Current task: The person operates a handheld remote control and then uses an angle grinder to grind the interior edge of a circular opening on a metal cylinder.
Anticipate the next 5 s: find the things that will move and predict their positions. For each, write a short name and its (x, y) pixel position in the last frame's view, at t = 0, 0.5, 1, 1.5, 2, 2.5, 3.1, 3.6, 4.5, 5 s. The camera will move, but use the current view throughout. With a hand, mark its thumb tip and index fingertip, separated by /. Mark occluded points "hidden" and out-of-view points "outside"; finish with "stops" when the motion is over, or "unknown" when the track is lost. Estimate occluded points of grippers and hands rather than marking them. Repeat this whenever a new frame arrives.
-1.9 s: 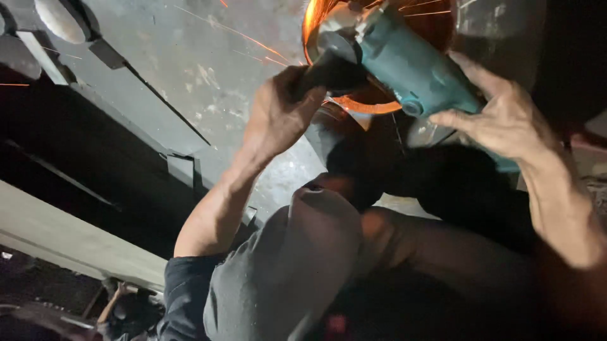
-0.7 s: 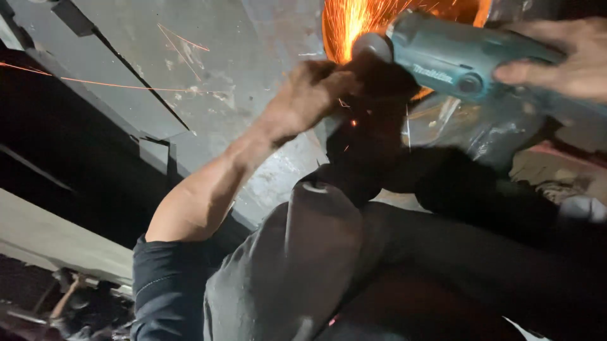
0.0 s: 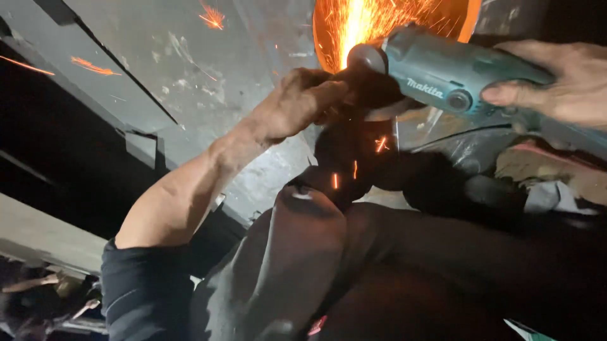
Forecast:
teal Makita angle grinder: (444, 72) (434, 75) (432, 74) (439, 78) (428, 71) (426, 79) (426, 87) (424, 81) (420, 89) (409, 111)
left hand: (337, 85)/(344, 90) (336, 84)/(339, 92) (334, 77)/(340, 86) (335, 79)/(336, 86) (329, 75)/(330, 79) (325, 63)/(330, 71) (315, 60)/(331, 57) (310, 53)/(327, 48) (319, 54)/(335, 54) (329, 51)/(336, 57)
right hand: (482, 100)/(492, 54) (474, 104)/(486, 62) (474, 104)/(490, 59) (469, 110)/(484, 69) (459, 114)/(476, 72) (448, 113)/(468, 73) (445, 112)/(476, 71) (443, 116)/(460, 78) (432, 128)/(449, 94) (421, 138)/(445, 91)

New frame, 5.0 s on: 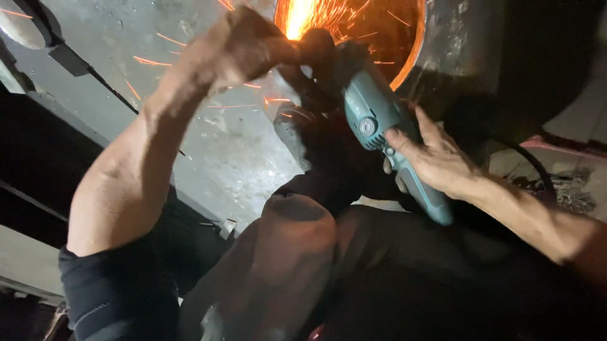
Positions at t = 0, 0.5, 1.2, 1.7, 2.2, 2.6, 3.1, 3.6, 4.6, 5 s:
teal Makita angle grinder: (372, 104) (371, 87) (375, 86) (385, 83) (440, 98) outside outside outside outside outside
left hand: (285, 56)/(293, 62) (292, 48)/(300, 46) (290, 44)/(285, 43) (271, 82)/(273, 69) (346, 148)/(347, 141) (280, 34)/outside outside outside unknown
right hand: (389, 129)/(409, 83) (390, 120)/(422, 90) (390, 119)/(414, 82) (402, 132)/(416, 72) (490, 173)/(503, 89) (445, 25)/outside outside outside outside outside

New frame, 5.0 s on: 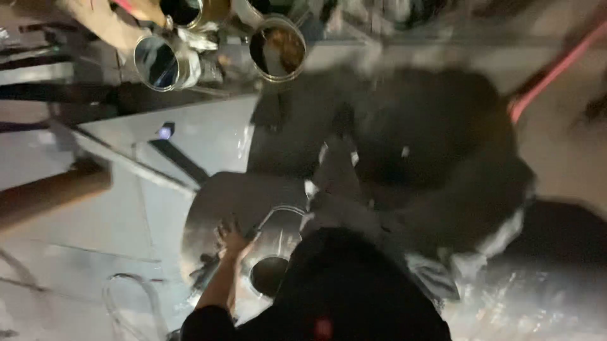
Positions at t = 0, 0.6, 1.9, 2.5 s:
left hand: (243, 195)/(218, 174) (376, 79)/(356, 68) unknown
right hand: (494, 160)/(516, 151) (565, 128)/(583, 122) outside unknown

